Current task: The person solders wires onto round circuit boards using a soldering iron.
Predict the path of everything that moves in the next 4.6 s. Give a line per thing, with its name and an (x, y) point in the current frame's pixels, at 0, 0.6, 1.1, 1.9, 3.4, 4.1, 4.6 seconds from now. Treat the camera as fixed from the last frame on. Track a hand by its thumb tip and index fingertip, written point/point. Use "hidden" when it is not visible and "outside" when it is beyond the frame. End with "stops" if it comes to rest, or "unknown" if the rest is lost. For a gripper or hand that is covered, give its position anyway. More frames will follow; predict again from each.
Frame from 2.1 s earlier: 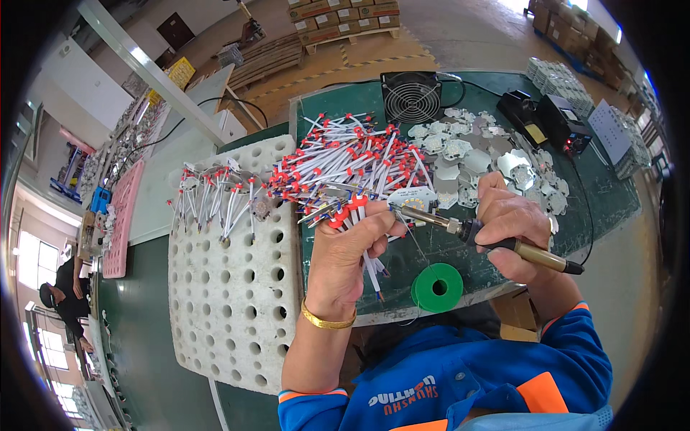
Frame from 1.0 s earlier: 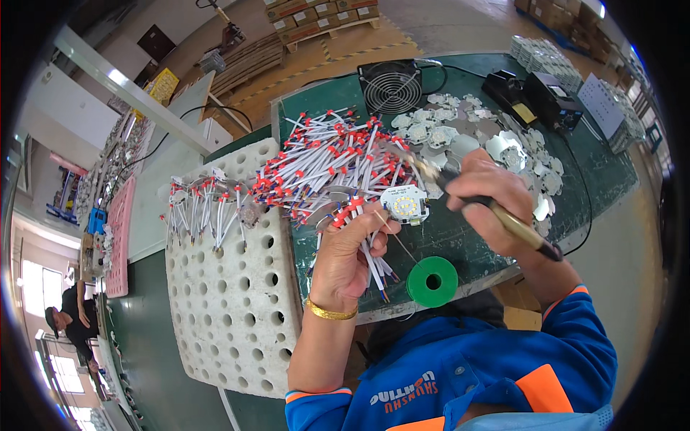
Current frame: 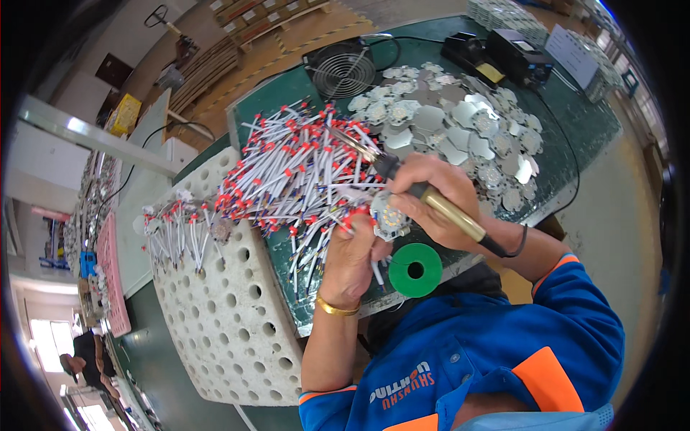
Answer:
soldering iron with gold handle: (415, 187) (408, 152) (450, 136) (447, 142) (398, 198) (396, 168) (386, 174)
bunch of white wires with red collars: (351, 219) (305, 227) (378, 179) (337, 217) (348, 208) (342, 210) (343, 211)
round white LED circuit board: hidden hidden hidden (434, 174) (380, 218) (380, 187) (375, 191)
left hand: (358, 212)/(378, 217) (327, 218)/(329, 205) (385, 196)/(380, 184) (346, 204)/(353, 202) (372, 206)/(376, 196) (373, 208)/(368, 199) (377, 214)/(369, 202)
right hand: (399, 199)/(406, 184) (413, 161)/(405, 155) (436, 140)/(437, 129) (427, 171)/(432, 144) (391, 213)/(390, 192) (386, 198)/(382, 171) (388, 199)/(374, 174)

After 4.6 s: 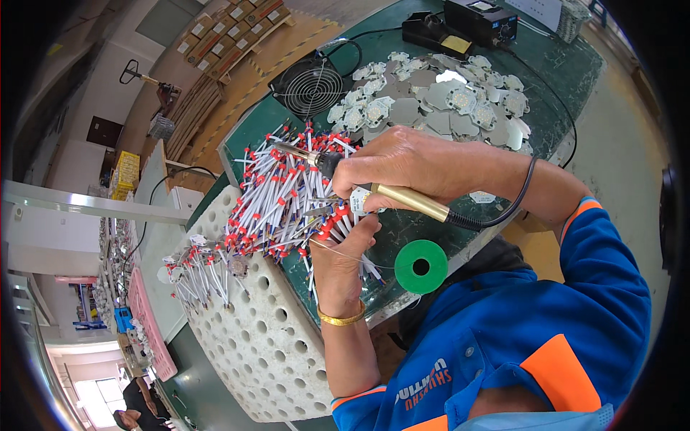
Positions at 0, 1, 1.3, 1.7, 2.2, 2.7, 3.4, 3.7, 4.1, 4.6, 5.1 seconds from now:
soldering iron with gold handle: (364, 183) (451, 184) (466, 225) (437, 229) (431, 227) (434, 221) (409, 173) (377, 183) (394, 197) (412, 198) (452, 189)
bunch of white wires with red collars: (339, 225) (317, 255) (305, 260) (294, 264) (293, 263) (295, 264) (319, 251) (337, 242) (339, 239) (344, 241) (322, 253)
round white LED circuit board: (361, 200) (327, 214) (313, 219) (303, 220) (304, 219) (307, 219) (339, 208) (361, 209) (364, 212) (380, 211) (364, 222)
left hand: (371, 221)/(361, 210) (335, 241)/(336, 240) (325, 248)/(326, 241) (317, 248)/(316, 238) (317, 245)/(318, 236) (319, 248)/(320, 240) (347, 237)/(348, 230) (367, 229)/(362, 221) (357, 234)/(353, 220) (364, 230)/(364, 217) (344, 241)/(341, 229)
right hand: (374, 206)/(352, 187) (484, 264)/(436, 201) (518, 282)/(454, 232) (446, 260)/(421, 236) (438, 252)/(416, 235) (435, 228)/(419, 230) (406, 200)/(390, 180) (372, 203)/(361, 190) (384, 207)/(380, 202) (391, 214)/(402, 206) (457, 233)/(445, 198)

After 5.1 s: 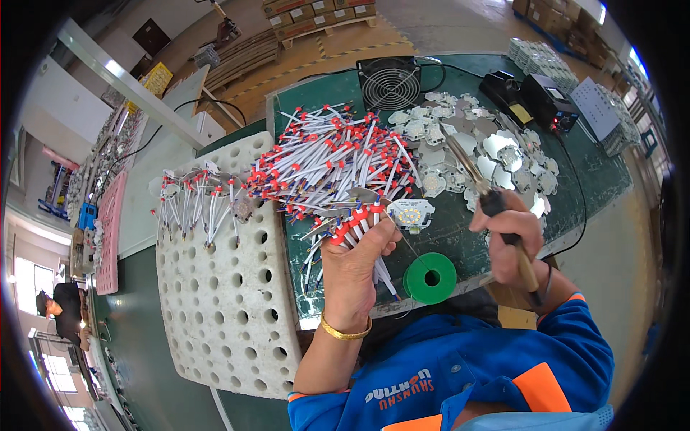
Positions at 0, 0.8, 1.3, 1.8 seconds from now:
soldering iron with gold handle: (499, 215) (483, 249) (476, 245) (454, 205)
bunch of white wires with red collars: (358, 225) (347, 225) (347, 224) (373, 220)
round white LED circuit board: (411, 213) (407, 211) (405, 209) (425, 216)
left hand: (386, 222)/(384, 212) (378, 226)/(377, 208) (373, 223)/(374, 205) (398, 217)/(397, 207)
right hand: (490, 252)/(489, 221) (481, 262)/(474, 256) (473, 251)/(465, 253) (439, 219)/(443, 202)

